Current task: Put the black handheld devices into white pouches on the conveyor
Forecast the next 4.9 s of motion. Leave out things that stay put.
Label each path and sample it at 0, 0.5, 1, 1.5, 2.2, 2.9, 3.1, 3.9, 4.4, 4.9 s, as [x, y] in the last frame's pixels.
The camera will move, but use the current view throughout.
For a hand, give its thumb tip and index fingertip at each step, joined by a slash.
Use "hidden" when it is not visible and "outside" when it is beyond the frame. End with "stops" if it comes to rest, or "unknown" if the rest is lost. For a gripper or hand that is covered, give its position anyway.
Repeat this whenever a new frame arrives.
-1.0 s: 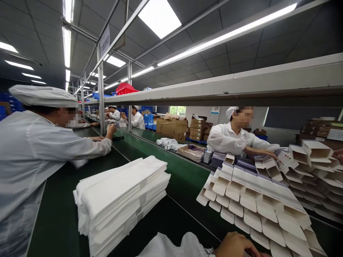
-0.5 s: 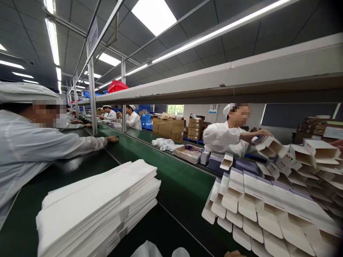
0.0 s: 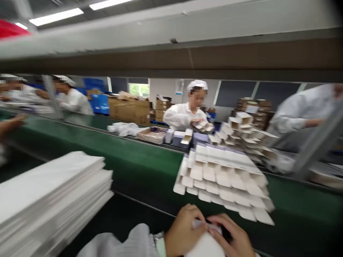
white pouch: [206, 246] outside outside outside outside outside outside outside outside outside
left hand: [207, 225]/[207, 227] [210, 227]/[212, 224] [213, 231]/[212, 231] [213, 228]/[213, 231] [214, 230]/[212, 232] [213, 232]/[210, 234] [216, 241]/[213, 236] [204, 223]/[205, 230] [205, 221]/[203, 229] [204, 223]/[206, 227]

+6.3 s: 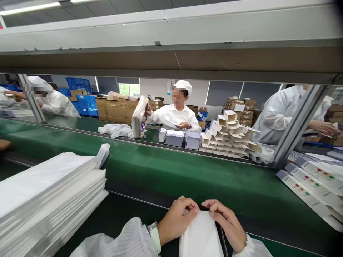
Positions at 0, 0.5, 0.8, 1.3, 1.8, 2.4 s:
white pouch: [201, 237] [200, 237] [199, 233] [196, 231] [196, 229] [200, 242]
left hand: [198, 209]/[200, 214] [199, 216]/[195, 217] [192, 211]/[193, 212] [189, 210]/[193, 210] [192, 210]/[194, 209] [192, 207]/[194, 211]
right hand: [210, 210]/[213, 219] [209, 212]/[212, 221] [208, 209]/[209, 217] [207, 214]/[207, 223] [205, 218]/[205, 219] [207, 213]/[207, 221]

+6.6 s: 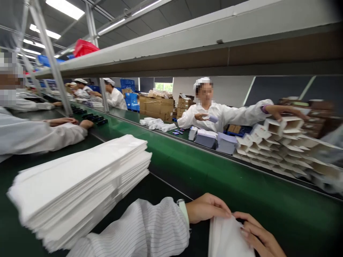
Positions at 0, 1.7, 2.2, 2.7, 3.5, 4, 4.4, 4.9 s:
left hand: [234, 219]/[233, 217] [235, 221]/[226, 221] [232, 218]/[227, 218] [234, 219]/[226, 219] [235, 218]/[228, 219] stops

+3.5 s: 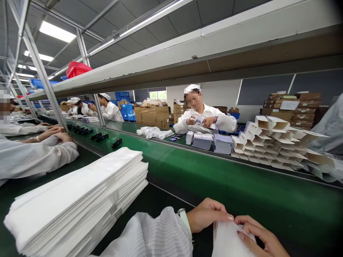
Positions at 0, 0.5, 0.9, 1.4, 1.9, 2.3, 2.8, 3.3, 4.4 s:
white pouch: [232, 241] [231, 239] [232, 240] [231, 241] [233, 244] [233, 246] [234, 248] [232, 244] [232, 244]

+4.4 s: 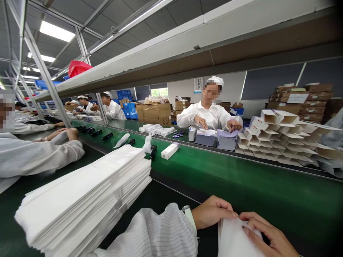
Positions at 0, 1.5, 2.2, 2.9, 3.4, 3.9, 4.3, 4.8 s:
black handheld device: [153, 151] [153, 151] [153, 151] [200, 161] [250, 174] [295, 177] [339, 230] [288, 180]
white pouch: [238, 240] [239, 242] [240, 240] [239, 241] [239, 242] [242, 248] outside [248, 240]
left hand: [240, 218]/[237, 222] [239, 218]/[237, 222] [247, 228]/[241, 227] unknown
right hand: [244, 230]/[245, 235] [246, 227]/[248, 237] [225, 178]/[222, 173] [205, 161]/[207, 152] [244, 165]/[248, 154] [265, 174]/[270, 160] [320, 237]/[325, 224] [265, 173]/[262, 167]

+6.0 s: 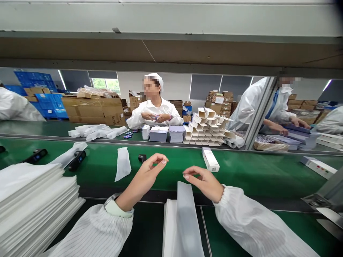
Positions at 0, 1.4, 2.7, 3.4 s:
black handheld device: [142, 159] [142, 159] [177, 168] hidden
white pouch: [171, 228] [178, 231] [177, 218] [208, 175]
left hand: [167, 161]/[170, 164] [180, 204]/[174, 203] [178, 182]/[173, 190] [178, 186]/[177, 182]
right hand: [185, 178]/[183, 177] [174, 159]/[175, 154] [178, 162]/[180, 158] [202, 146]/[200, 150]

